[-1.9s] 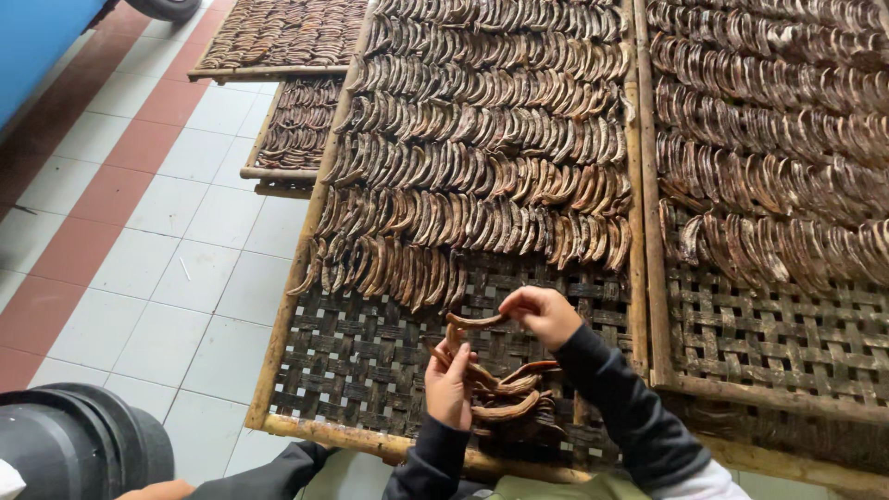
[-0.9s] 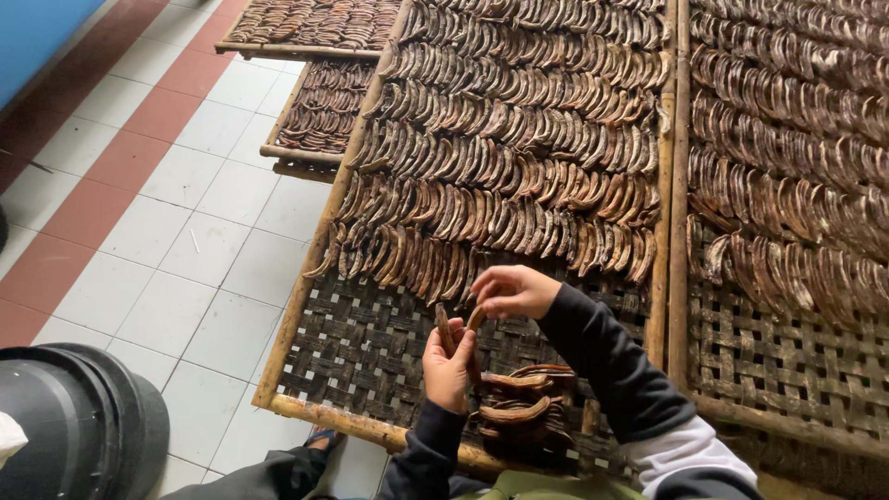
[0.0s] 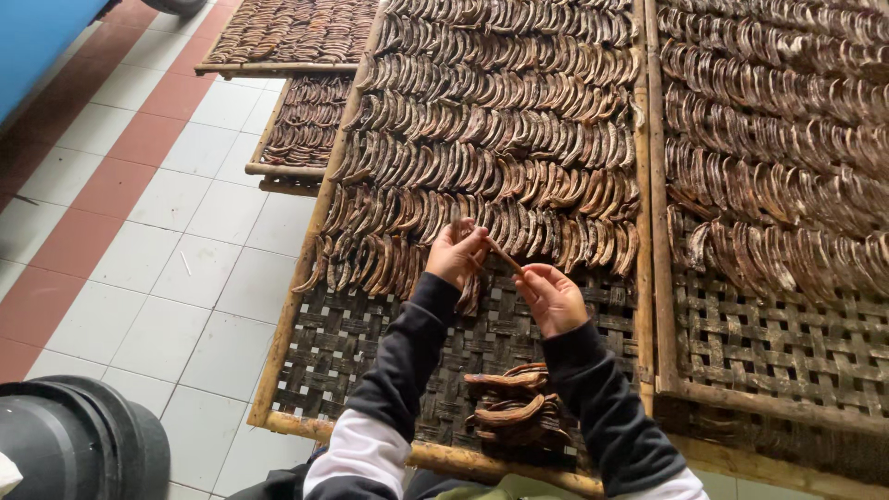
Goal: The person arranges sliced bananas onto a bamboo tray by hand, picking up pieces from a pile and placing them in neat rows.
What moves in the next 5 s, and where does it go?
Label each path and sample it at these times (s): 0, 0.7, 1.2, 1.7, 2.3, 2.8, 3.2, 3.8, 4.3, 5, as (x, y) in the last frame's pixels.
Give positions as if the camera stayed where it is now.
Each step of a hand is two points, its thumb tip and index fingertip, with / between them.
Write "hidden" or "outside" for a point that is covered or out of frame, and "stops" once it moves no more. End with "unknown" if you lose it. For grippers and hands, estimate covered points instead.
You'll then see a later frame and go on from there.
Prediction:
small bunch of banana slices: (461, 233) (473, 240) (481, 244) hidden hidden hidden hidden hidden hidden hidden
curved banana slice: (504, 257) (495, 291) (491, 290) (491, 290) (491, 290) (491, 290) (491, 290) (491, 290) (491, 290) hidden
curved banana slice: hidden hidden hidden hidden hidden (527, 368) (523, 319) (507, 287) stops
curved banana slice: hidden hidden hidden hidden hidden hidden hidden hidden (507, 376) (516, 291)
left hand: (471, 228)/(469, 221) (496, 256)/(492, 248) (487, 255)/(494, 245) (505, 306)/(498, 292) (494, 337)/(491, 323) (511, 379)/(504, 336) (504, 333)/(509, 323) (505, 325)/(496, 316) (493, 384)/(493, 370) (510, 320)/(505, 314)
right hand: (532, 274)/(530, 269) (492, 317)/(501, 307) (514, 294)/(517, 281) (520, 274)/(521, 267) (507, 318)/(514, 310) (544, 369)/(539, 362) (536, 310)/(531, 300) (507, 264)/(506, 261) (514, 392)/(514, 379) (508, 273)/(518, 264)

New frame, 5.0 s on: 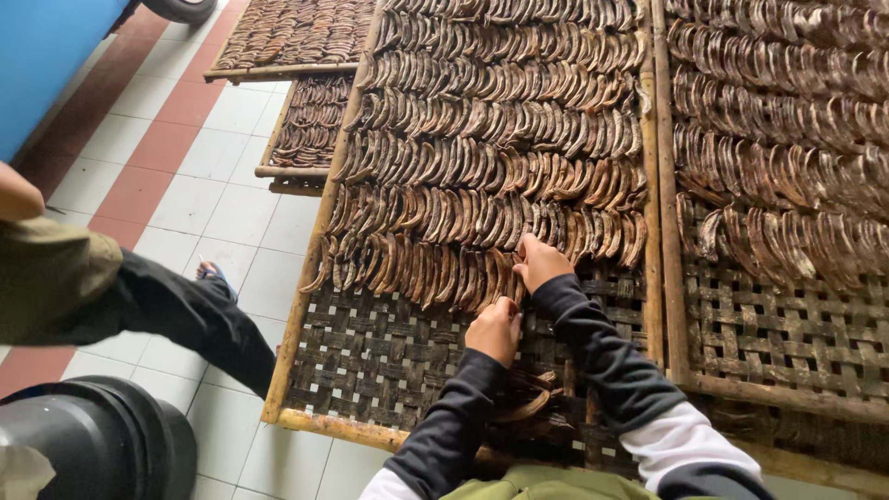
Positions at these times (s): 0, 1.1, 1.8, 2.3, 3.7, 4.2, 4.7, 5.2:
curved banana slice: hidden (536, 286) (550, 272) (550, 272) (550, 272) (550, 272) (550, 272) hidden
curved banana slice: hidden hidden (544, 338) (548, 277) (552, 276) (552, 276) (552, 276) hidden
curved banana slice: hidden hidden hidden hidden hidden hidden (559, 358) (577, 298)
left hand: (517, 313)/(512, 307) (536, 318)/(535, 301) (531, 351)/(523, 343) (543, 292)/(538, 289) (553, 315)/(545, 292) (521, 416)/(523, 374) (557, 377)/(565, 349) (541, 270)/(555, 273)
right hand: (514, 266)/(525, 255) (528, 274)/(527, 258) (565, 333)/(563, 331) (547, 252)/(544, 249) (567, 276)/(562, 259) (548, 398)/(536, 376) (573, 363)/(572, 352) (597, 319)/(607, 306)

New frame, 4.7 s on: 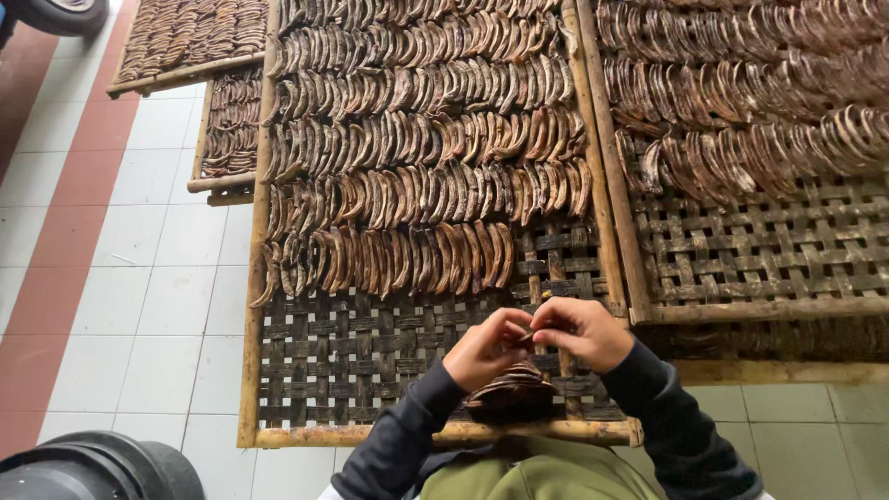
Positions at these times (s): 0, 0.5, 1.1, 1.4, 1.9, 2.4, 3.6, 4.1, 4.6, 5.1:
curved banana slice: (525, 336) (534, 272) (539, 269) (519, 262) (520, 271) stops
dark banana slice: hidden (501, 265) (510, 270) (513, 262) (519, 247) (553, 232) (542, 260) (528, 269) stops
handful of banana slices: hidden hidden hidden hidden hidden hidden hidden hidden (508, 394) (501, 332)
left hand: (525, 356)/(529, 326) (494, 251)/(509, 251) (528, 291)/(512, 277) (523, 294)/(514, 278) (505, 264)/(512, 244) (538, 230)/(550, 210) (551, 242)/(561, 219) (528, 243)/(531, 227) (500, 427)/(509, 367) (506, 328)/(513, 307)
right hand: (538, 339)/(536, 328) (554, 291)/(561, 276) (560, 254)/(552, 241) (527, 239)/(515, 229) (533, 245)/(525, 228) (569, 261)/(579, 236) (537, 275)/(545, 269) (525, 303)/(543, 293) (526, 398)/(513, 377) (529, 345)/(524, 323)

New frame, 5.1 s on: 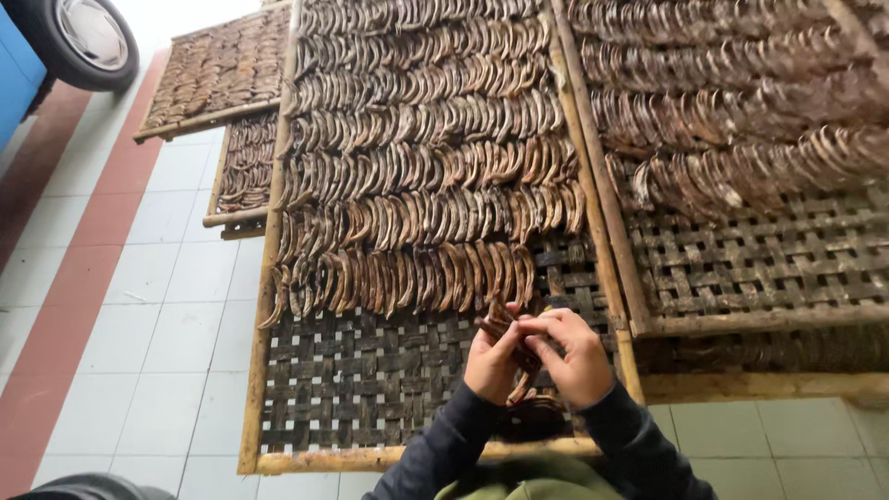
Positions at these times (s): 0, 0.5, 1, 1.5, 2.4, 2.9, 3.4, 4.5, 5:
handful of banana slices: (506, 331) (499, 318) (520, 252) (548, 218) (551, 227) (518, 179) (537, 195) (564, 212) (538, 206)
curved banana slice: hidden (529, 306) (564, 232) (577, 244) (552, 247) stops
curved banana slice: hidden hidden hidden hidden (570, 227) (577, 225) (583, 216) (586, 219) (552, 262)
left hand: (510, 327)/(517, 309) (516, 320)/(513, 304) (540, 240)/(541, 236) (560, 229)/(563, 208) (562, 241)/(569, 222) (529, 178)/(529, 176) (549, 198)/(542, 181) (572, 221)/(584, 207) (548, 216)/(550, 208)
right hand: (532, 340)/(526, 318) (551, 312)/(543, 302) (555, 279)/(557, 271) (598, 255)/(584, 250) (575, 235)/(578, 224) (594, 239)/(599, 231) (600, 237)/(607, 233) (602, 226)/(605, 220) (594, 254)/(595, 244)

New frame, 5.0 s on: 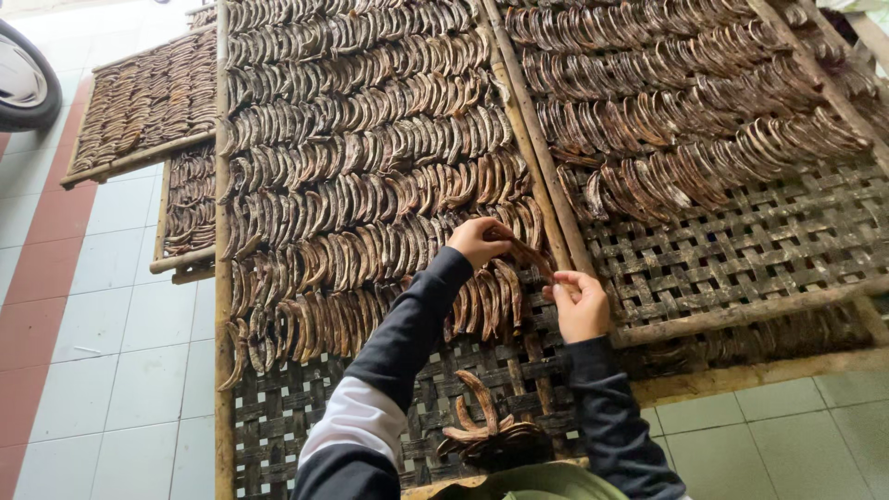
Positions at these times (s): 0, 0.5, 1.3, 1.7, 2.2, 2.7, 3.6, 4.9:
handful of banana slices: (497, 236) (487, 222) (527, 240) hidden hidden hidden hidden hidden
curved banana slice: (533, 258) (524, 287) (519, 297) (519, 297) (519, 297) hidden hidden hidden
curved banana slice: hidden hidden (547, 271) (534, 276) (529, 297) (529, 297) hidden hidden
curved banana slice: hidden hidden hidden hidden (523, 254) (572, 261) (533, 272) hidden
curved banana slice: (482, 396) (482, 396) (482, 396) (482, 396) (482, 396) (482, 396) (482, 396) (556, 263)
left hand: (508, 245)/(509, 237) (495, 231)/(491, 222) (543, 262)/(535, 241) (528, 259)/(520, 237) (513, 207)/(533, 206) (528, 242)/(529, 233) (514, 252)/(518, 250) (551, 243)/(552, 235)
right hand: (556, 283)/(556, 273) (524, 311)/(527, 303) (552, 284)/(556, 273) (542, 288)/(545, 283) (544, 271)/(558, 257) (582, 262)/(577, 248) (538, 285)/(545, 274) (554, 290)/(563, 277)

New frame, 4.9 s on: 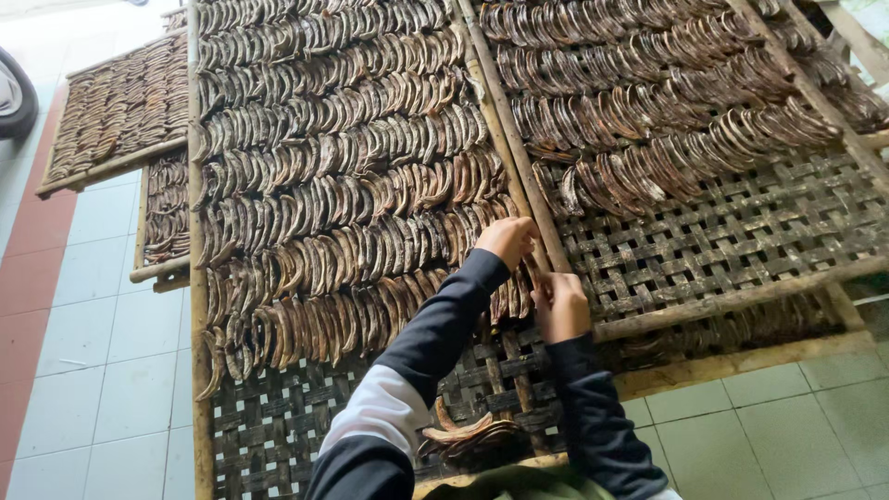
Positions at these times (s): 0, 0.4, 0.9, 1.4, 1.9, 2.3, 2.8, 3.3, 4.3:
stack of banana slices: (475, 440) (475, 440) (478, 446) (474, 426) (351, 455) outside outside (232, 479) outside
curved banana slice: (538, 264) (543, 293) (543, 293) (543, 293) (543, 293) (543, 293) hidden hidden hidden
curved banana slice: hidden hidden hidden hidden hidden hidden hidden outside (209, 480)
left hand: (533, 244)/(534, 235) (514, 243)/(515, 233) (469, 463)/(468, 416) (468, 462)/(467, 420) outside/(327, 468) outside outside outside outside
right hand: (536, 291)/(545, 277) (527, 312)/(541, 298) (492, 452)/(476, 429) (483, 431)/(480, 414) (401, 433)/(392, 427) (217, 450)/(205, 452) (211, 476)/(196, 480) (217, 494)/(201, 482) (214, 457)/(198, 466)

